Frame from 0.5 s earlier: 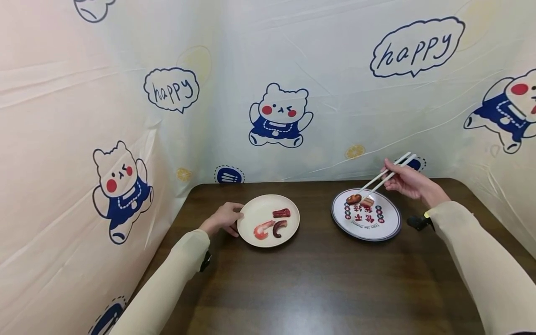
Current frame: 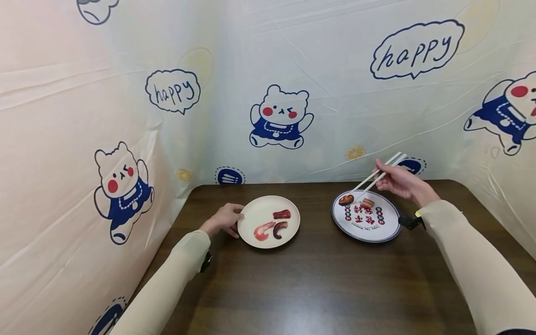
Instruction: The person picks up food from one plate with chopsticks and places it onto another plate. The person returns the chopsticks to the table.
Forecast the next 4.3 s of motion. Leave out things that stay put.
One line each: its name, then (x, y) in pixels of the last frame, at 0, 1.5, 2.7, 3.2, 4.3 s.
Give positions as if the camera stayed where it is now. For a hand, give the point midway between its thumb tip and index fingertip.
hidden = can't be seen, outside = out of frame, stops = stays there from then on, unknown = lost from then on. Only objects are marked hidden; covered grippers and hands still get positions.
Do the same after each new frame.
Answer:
pair of white chopsticks: (378, 175) (353, 177) (333, 183) (324, 185) (311, 186)
round brown food piece: (346, 199) (328, 202) (305, 204) (296, 205) (279, 207)
right hand: (370, 167) (348, 166) (326, 172) (319, 173) (303, 178)

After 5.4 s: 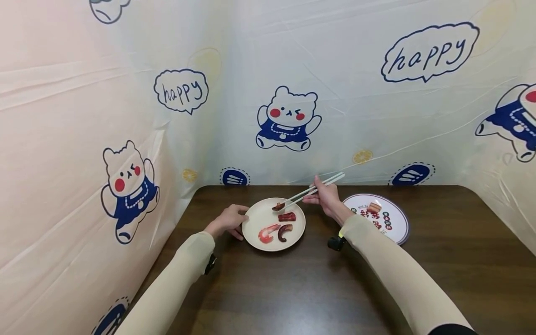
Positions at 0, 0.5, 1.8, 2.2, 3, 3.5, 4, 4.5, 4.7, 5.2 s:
pair of white chopsticks: (311, 191) (309, 192) (309, 192) (314, 192) (315, 190) (318, 189) (321, 191) (324, 193) (325, 193) (329, 196)
right hand: (306, 182) (304, 183) (303, 183) (307, 182) (308, 180) (309, 179) (312, 181) (315, 182) (315, 183) (321, 185)

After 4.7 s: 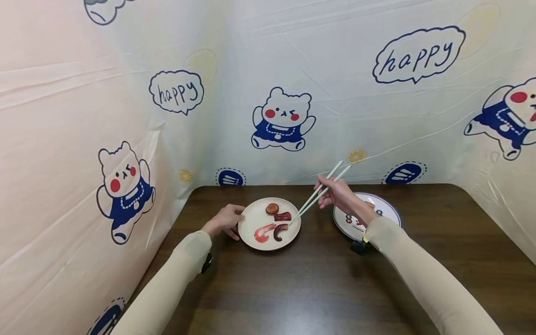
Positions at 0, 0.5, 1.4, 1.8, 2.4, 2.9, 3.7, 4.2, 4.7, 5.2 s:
pair of white chopsticks: (319, 192) (324, 194) (333, 199) (342, 200) (354, 201) (363, 203) (380, 205) (385, 204) (395, 204) (408, 203)
right hand: (310, 183) (315, 184) (325, 187) (335, 188) (347, 190) (357, 193) (373, 196) (378, 195) (388, 194) (397, 195)

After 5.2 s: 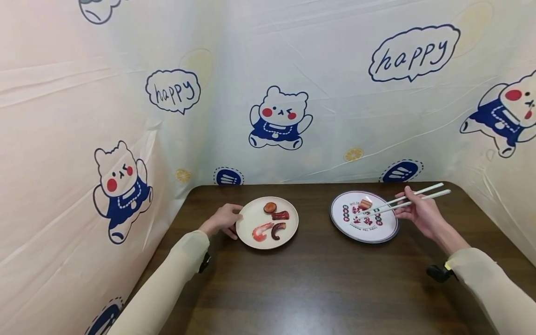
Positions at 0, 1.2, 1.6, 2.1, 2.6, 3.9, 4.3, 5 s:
pair of white chopsticks: (405, 201) (417, 201) (416, 202) (411, 199) (403, 198) (393, 192) (390, 190) (386, 188)
striped pork belly piece: (365, 204) (366, 204) (361, 209) (359, 210) stops
right hand: (394, 193) (415, 191) (411, 193) (401, 190) (392, 189) (376, 186) (375, 184) (372, 183)

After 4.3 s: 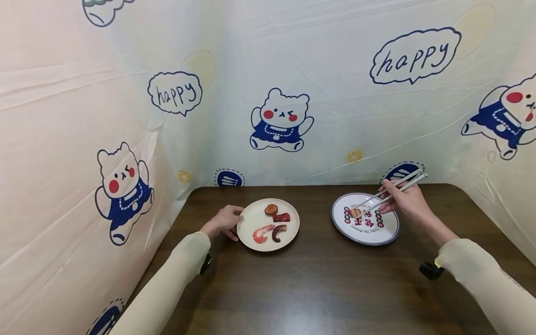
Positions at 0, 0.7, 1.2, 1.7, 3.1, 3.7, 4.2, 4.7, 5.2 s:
pair of white chopsticks: (391, 192) (387, 190) (389, 190) (399, 192) (396, 191) (390, 188) (386, 185) (381, 184) (373, 186)
striped pork belly piece: (356, 212) (356, 212) (356, 213) (356, 213) (358, 211) (357, 211) (353, 210) (348, 207) (341, 206)
right hand: (376, 186) (373, 185) (375, 185) (385, 186) (389, 184) (383, 180) (378, 177) (374, 176) (367, 176)

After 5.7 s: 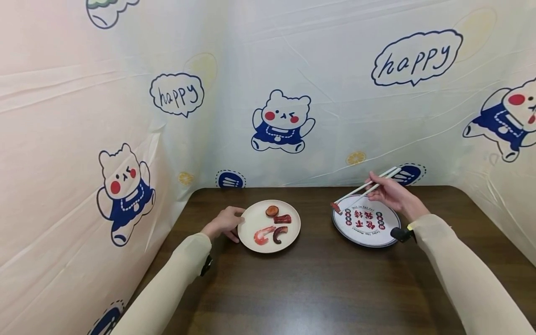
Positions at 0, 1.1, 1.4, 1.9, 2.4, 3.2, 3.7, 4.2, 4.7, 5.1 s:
pair of white chopsticks: (368, 188) (352, 189) (347, 190) (340, 191) (334, 193) (323, 195) (316, 197) (307, 199) (301, 199) (297, 199)
striped pork belly piece: (336, 207) (321, 208) (316, 208) (310, 209) (303, 211) (291, 212) (284, 214) (277, 219) (270, 218) (267, 220)
right hand: (362, 179) (347, 179) (343, 179) (336, 180) (329, 183) (317, 185) (310, 187) (302, 189) (295, 190) (290, 190)

